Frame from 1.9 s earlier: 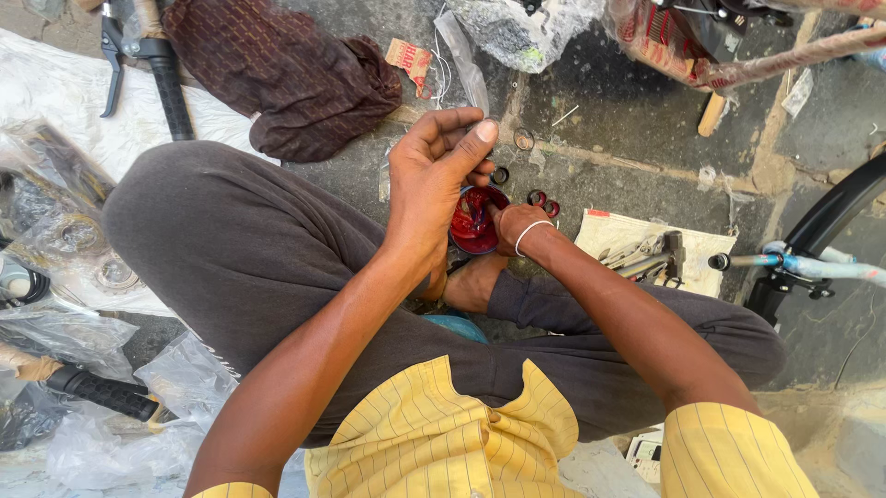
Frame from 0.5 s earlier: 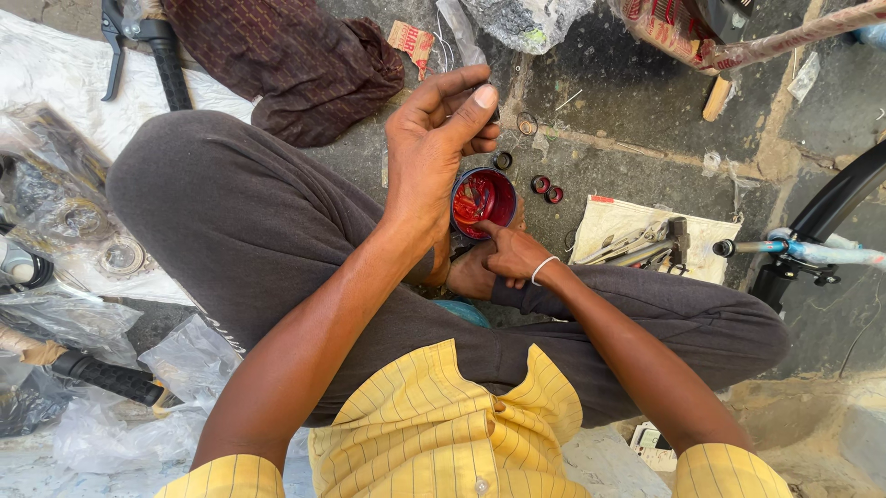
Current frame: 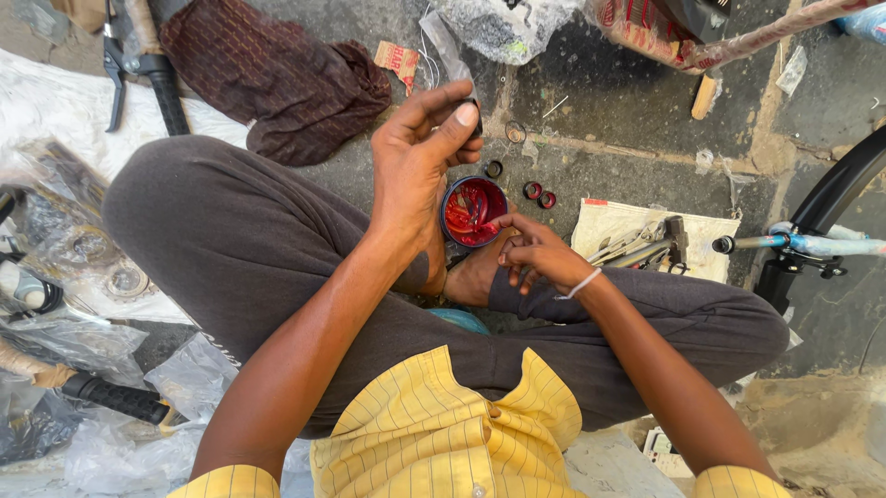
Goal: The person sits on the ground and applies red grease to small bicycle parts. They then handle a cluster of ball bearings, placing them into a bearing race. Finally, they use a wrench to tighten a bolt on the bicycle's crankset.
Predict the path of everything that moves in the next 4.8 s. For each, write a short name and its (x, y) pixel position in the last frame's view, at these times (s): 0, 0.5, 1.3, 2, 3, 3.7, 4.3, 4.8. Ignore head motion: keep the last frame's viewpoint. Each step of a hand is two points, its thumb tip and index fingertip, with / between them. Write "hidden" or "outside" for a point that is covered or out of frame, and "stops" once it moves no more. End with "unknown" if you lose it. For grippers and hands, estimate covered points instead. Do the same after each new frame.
black metal bearing cup: (473, 118) (484, 133) (538, 170) (544, 170) (560, 192) (561, 198) (548, 191) (545, 180)
left hand: (465, 115)/(466, 88) (467, 122)/(477, 109) (514, 187)/(525, 148) (511, 188)/(521, 145) (520, 200)/(534, 173) (519, 206)/(535, 178) (514, 210)/(528, 168) (510, 196)/(523, 156)
right hand: (504, 255)/(492, 224) (525, 265)/(512, 230) (558, 247)/(540, 184) (541, 274)/(547, 208) (556, 244)/(552, 192) (552, 244)/(549, 192) (571, 254)/(551, 205) (538, 256)/(541, 206)

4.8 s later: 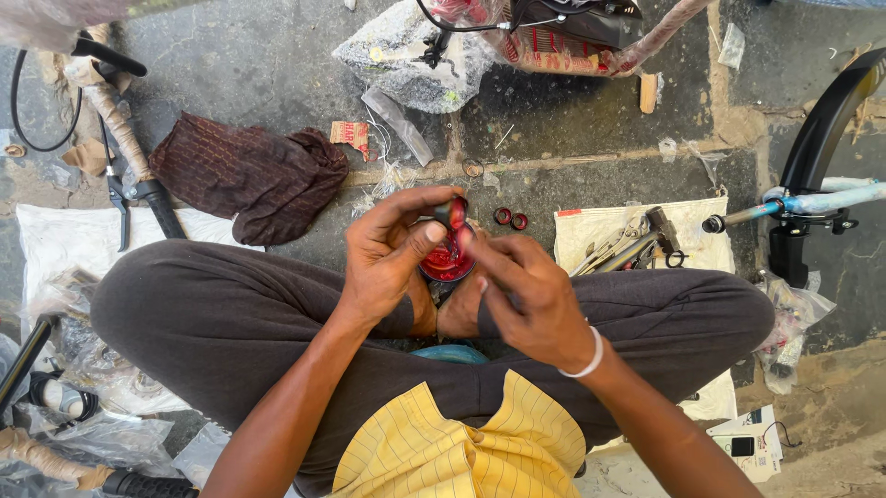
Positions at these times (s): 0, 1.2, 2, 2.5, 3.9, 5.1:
black metal bearing cup: (453, 213) (509, 216) stops
black metal bearing cup: hidden (444, 193) (443, 205) (394, 156) (434, 194) (459, 216)
left hand: (441, 229)/(446, 192) (369, 172)/(376, 167) (428, 184)/(443, 180) (391, 164)/(391, 142) (420, 214)/(421, 173) (441, 240)/(448, 207)
right hand: (486, 278)/(466, 234) (509, 226)/(515, 179) (440, 217)/(442, 153) (463, 299)/(458, 254) (465, 286)/(448, 229) (497, 318)/(469, 232)

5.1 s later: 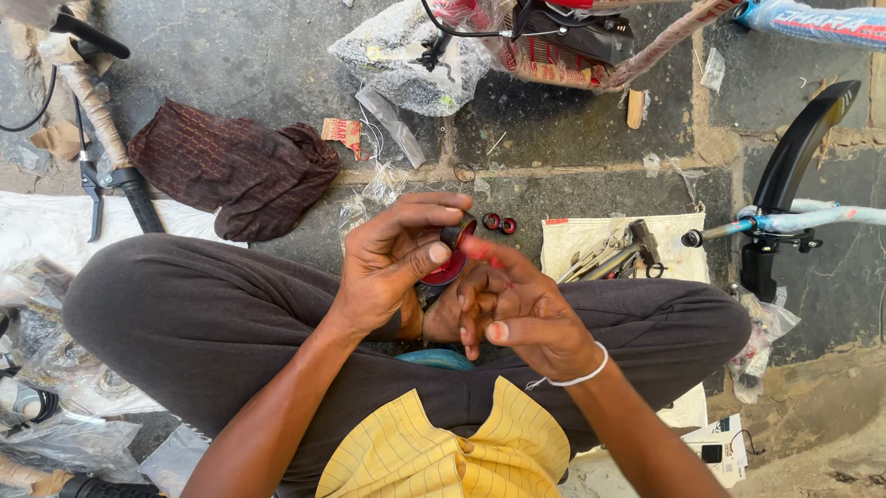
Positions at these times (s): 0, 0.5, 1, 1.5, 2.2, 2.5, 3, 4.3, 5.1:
black metal bearing cup: (460, 228) (460, 220) (438, 208) (463, 236) (464, 242) (463, 233) (462, 240) (514, 181) (512, 203)
dark brown rag: (239, 169) (239, 169) (239, 169) (239, 169) (239, 169) (239, 169) (239, 169) (239, 169) (241, 115)
left hand: (442, 252)/(449, 219) (445, 238)/(444, 208) (425, 229)/(420, 201) (446, 253)/(452, 221) (438, 243)/(456, 218) (449, 257)/(456, 215) (442, 250)/(455, 218) outside (254, 110)/(256, 102)
right hand: (498, 334)/(471, 245) (465, 330)/(497, 201) (483, 297)/(464, 246) (484, 336)/(466, 246) (513, 275)/(473, 237) (471, 328)/(479, 236) (512, 280)/(476, 235) (511, 178)/(538, 144) (276, 153)/(246, 107)

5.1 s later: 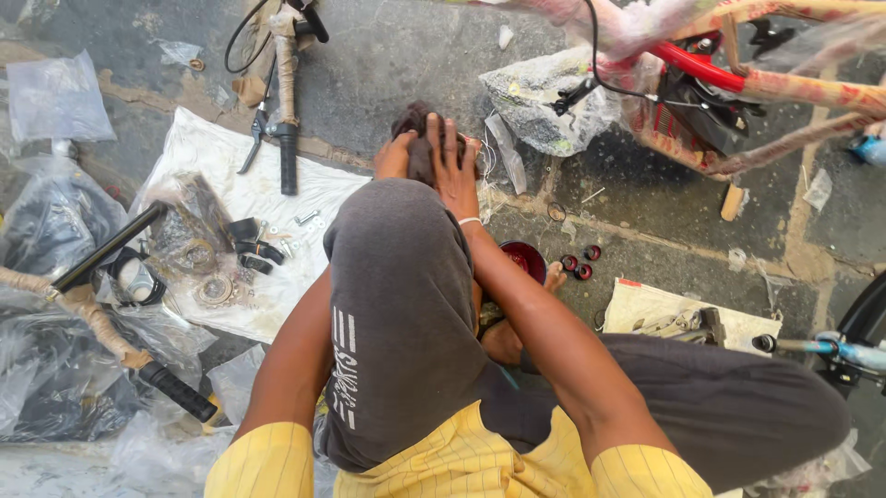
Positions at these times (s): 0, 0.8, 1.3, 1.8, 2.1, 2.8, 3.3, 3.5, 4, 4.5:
tub of red grease: (521, 264) (497, 302) outside outside stops
dark brown rag: (422, 138) (315, 178) (421, 205) (531, 234) (607, 254) (624, 243) (689, 328) (794, 403) hidden hidden
left hand: (416, 134)/(414, 127) (295, 146)/(295, 135) unknown
right hand: (418, 173)/(413, 131) (467, 303)/(514, 244) outside outside (612, 296)/(639, 261) (594, 312)/(595, 306) (729, 349)/(725, 337) (849, 413)/(828, 412) (530, 142)/(543, 133) (429, 29)/(448, 26)

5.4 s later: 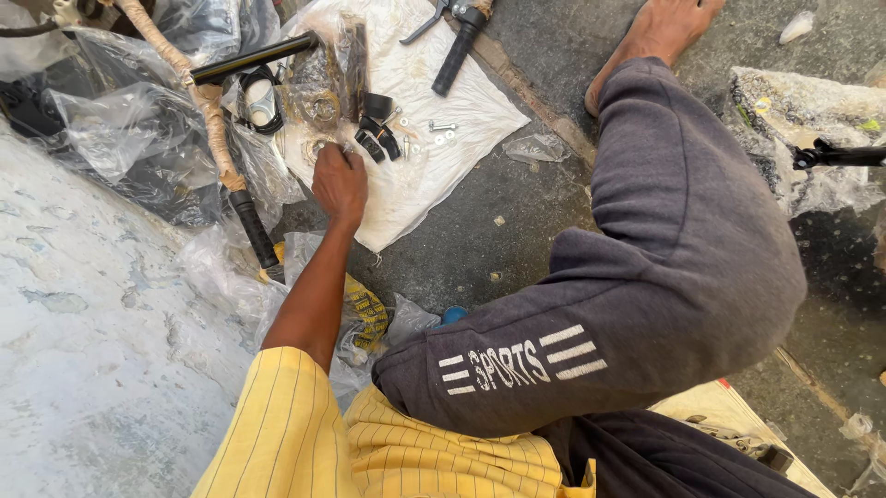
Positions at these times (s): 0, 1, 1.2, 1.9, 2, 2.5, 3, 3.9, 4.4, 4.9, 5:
small clear plastic packet: hidden outside outside outside outside outside (670, 483) (673, 412) (675, 378) (697, 396) (700, 393)
cluster of steel ball bearings: hidden outside outside outside outside (659, 496) (655, 475) (672, 415) (681, 382) (698, 399) (704, 395)
left hand: (348, 155)/(340, 152) outside outside outside outside (676, 474)/(649, 477) (676, 447)/(670, 464) (682, 349)/(651, 378) (706, 341)/(734, 355) (705, 337)/(747, 382) (697, 333)/(730, 381)
right hand: (713, 124)/(738, 117) outside outside outside outside outside (665, 490)/(692, 481) (645, 423)/(653, 420) (664, 449)/(681, 425) (706, 412)/(719, 399) (711, 417)/(733, 407)

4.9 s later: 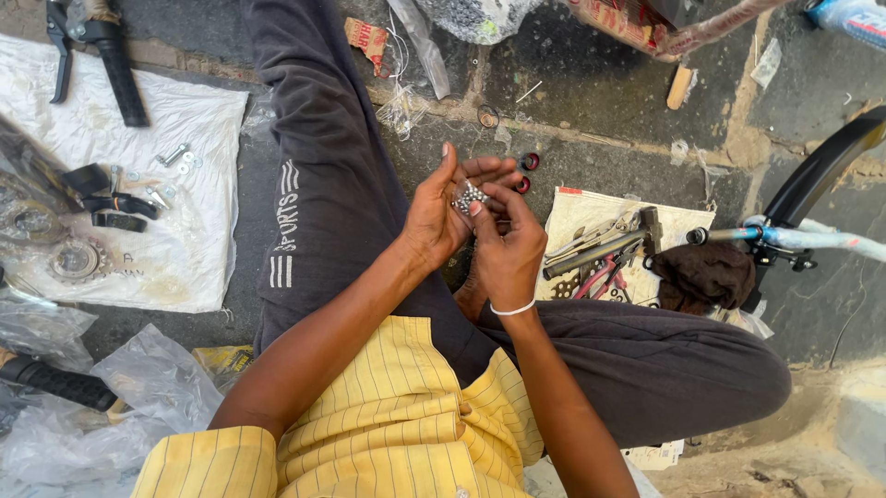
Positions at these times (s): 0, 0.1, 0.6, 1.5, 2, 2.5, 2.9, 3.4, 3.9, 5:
small clear plastic packet: (469, 198) (469, 193) (471, 191) (474, 182) (483, 186) (490, 205) (602, 101) hidden hidden hidden
cluster of steel ball bearings: (468, 199) (469, 194) (465, 193) (453, 182) (456, 190) (434, 197) (466, 223) (483, 214) (475, 223) (466, 221)
left hand: (444, 145)/(495, 162) (444, 147)/(489, 170) (449, 152)/(483, 173) (450, 144)/(477, 164) (453, 148)/(476, 168) (425, 171)/(438, 180) (471, 210)/(484, 210) (475, 211)/(487, 206) (480, 211)/(495, 210) (474, 207)/(484, 206)
right hand: (475, 205)/(482, 189) (474, 206)/(485, 187) (481, 199)/(490, 179) (476, 191)/(487, 176) (482, 192)/(490, 175) (509, 203)/(506, 197) (524, 190)/(491, 188) (513, 191)/(484, 189) (527, 190)/(497, 189) (517, 188)/(489, 191)

